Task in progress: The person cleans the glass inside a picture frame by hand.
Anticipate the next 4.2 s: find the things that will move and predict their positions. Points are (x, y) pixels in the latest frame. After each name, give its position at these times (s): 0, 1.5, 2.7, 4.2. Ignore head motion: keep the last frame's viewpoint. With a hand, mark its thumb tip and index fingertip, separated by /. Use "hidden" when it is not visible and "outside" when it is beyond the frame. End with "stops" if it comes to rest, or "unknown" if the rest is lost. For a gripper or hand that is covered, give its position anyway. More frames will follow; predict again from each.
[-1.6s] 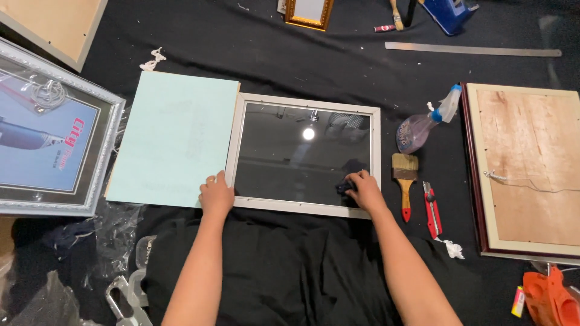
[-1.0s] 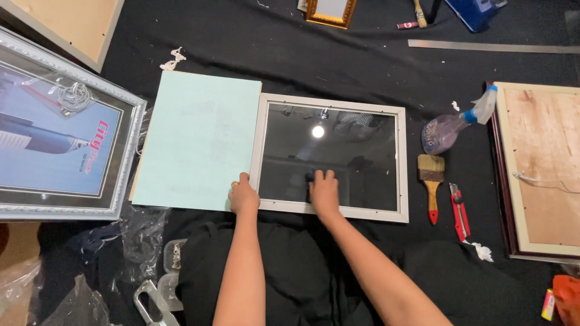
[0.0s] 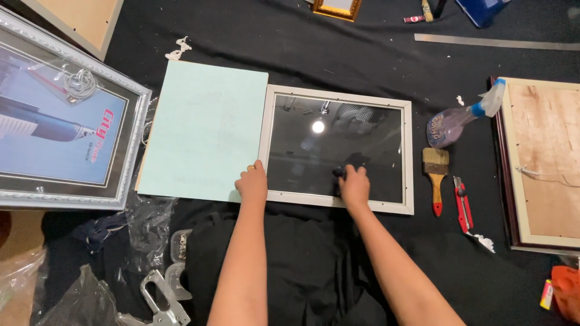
dark blue cleaning cloth: (342, 172) (323, 182) (314, 170) (279, 166)
left hand: (257, 184)/(257, 172) (256, 176)/(250, 176) (259, 173)/(255, 163) (263, 169)/(260, 163)
right hand: (341, 180)/(347, 171) (328, 187)/(323, 185) (314, 175)/(315, 167) (284, 172)/(279, 162)

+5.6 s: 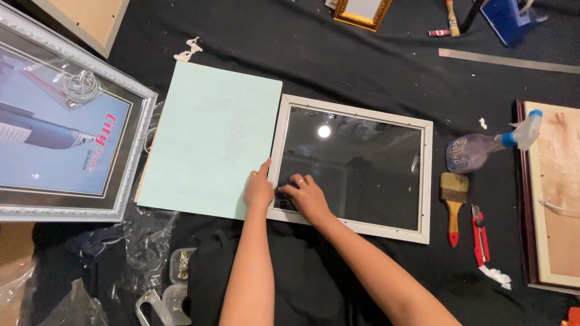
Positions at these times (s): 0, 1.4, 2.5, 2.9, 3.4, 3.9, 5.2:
dark blue cleaning cloth: (285, 190) (293, 210) (317, 182) (327, 196) (336, 167) (336, 167) (332, 144)
left hand: (268, 184)/(268, 161) (269, 189)/(268, 170) (271, 194)/(272, 162) (274, 188)/(280, 165) (274, 190)/(279, 165) stops
right hand: (292, 196)/(285, 193) (304, 219)/(294, 216) (326, 187)/(316, 179) (335, 201)/(325, 198) (347, 138)/(346, 126) (371, 106)/(370, 88) (339, 155)/(332, 151)

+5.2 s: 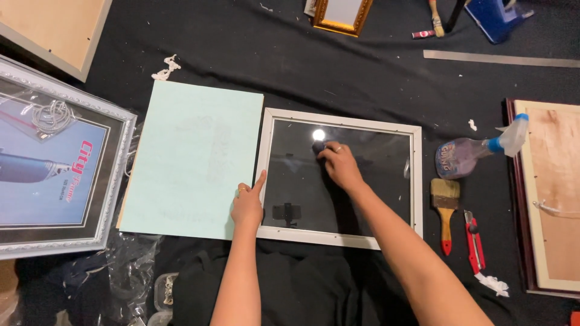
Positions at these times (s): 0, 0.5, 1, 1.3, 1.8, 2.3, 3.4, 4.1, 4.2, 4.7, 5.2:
dark blue cleaning cloth: (320, 149) (312, 218) (340, 129) (335, 151) (335, 203) (345, 130) (361, 133) (359, 190) (356, 210) (359, 160) (364, 147)
left hand: (255, 205)/(262, 175) (250, 199)/(261, 169) (254, 201)/(261, 173) (252, 198)/(259, 170) (255, 196)/(262, 169) (252, 200)/(259, 173) (254, 220)/(258, 172) (343, 242)/(348, 236) (348, 239)/(353, 232) (352, 240)/(354, 236) (349, 239)/(353, 237)
right hand: (327, 160)/(321, 157) (320, 221)/(313, 220) (350, 132)/(340, 125) (345, 158)/(333, 152) (344, 207)/(337, 206) (355, 135)/(346, 129) (373, 137)/(364, 132) (370, 198)/(358, 192) (370, 220)/(355, 211) (369, 165)/(361, 158) (378, 148)/(365, 144)

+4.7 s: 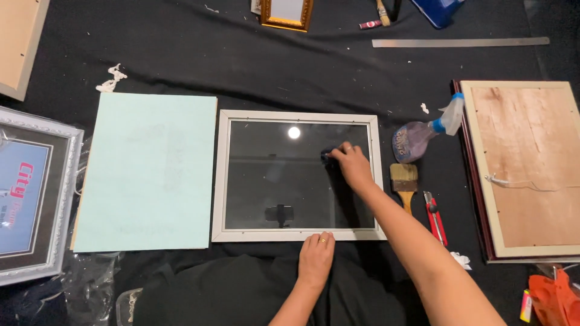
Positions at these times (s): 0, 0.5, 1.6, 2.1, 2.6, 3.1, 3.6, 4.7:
dark blue cleaning cloth: (329, 158) (333, 144) (346, 132) (348, 156) (357, 133) (350, 178) (352, 217) (343, 176)
right hand: (340, 161)/(330, 155) (346, 144)/(333, 141) (356, 136)/(347, 130) (358, 159)/(348, 153) (371, 140)/(360, 130) (364, 182)/(355, 178) (368, 220)/(357, 217) (357, 179)/(344, 171)

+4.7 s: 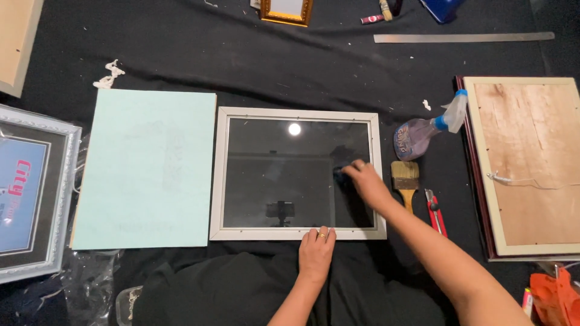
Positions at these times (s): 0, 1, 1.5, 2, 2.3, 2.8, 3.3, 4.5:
dark blue cleaning cloth: (342, 175) (339, 200) (260, 206) (248, 204) (285, 200) (361, 196) (328, 188) (360, 163)
left hand: (325, 234)/(332, 230) (320, 253)/(313, 223) (320, 242)/(317, 222) (320, 250)/(315, 227) (313, 243)/(311, 218) (312, 245)/(310, 217) (312, 242)/(314, 218) (305, 239)/(309, 215)
right hand: (356, 178)/(343, 171) (344, 199)/(338, 196) (259, 209)/(260, 211) (248, 210)/(252, 210) (290, 202)/(288, 204) (365, 200)/(361, 202) (333, 188)/(328, 182) (364, 167)/(364, 156)

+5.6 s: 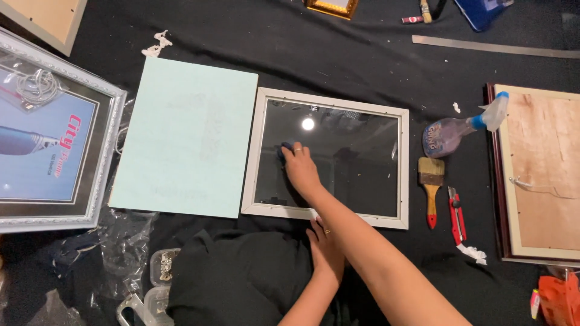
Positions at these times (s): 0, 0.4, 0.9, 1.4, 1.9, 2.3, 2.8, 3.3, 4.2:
dark blue cleaning cloth: (285, 149) (353, 151) (375, 150) (268, 139) (325, 141) (391, 142) (294, 128) (271, 114) (387, 129)
left hand: (342, 240)/(331, 218) (327, 240)/(331, 217) (329, 246)/(333, 224) (340, 251)/(332, 230) (329, 244)/(322, 231) (293, 195)/(292, 180) (256, 177)/(256, 159) (255, 177)/(254, 158) (251, 177)/(250, 159)
right hand: (291, 162)/(285, 148) (357, 159)/(355, 144) (375, 155)/(379, 143) (270, 150)/(269, 136) (328, 149)/(323, 138) (393, 151)/(393, 138) (295, 140)/(295, 124) (274, 122)/(271, 108) (389, 136)/(388, 124)

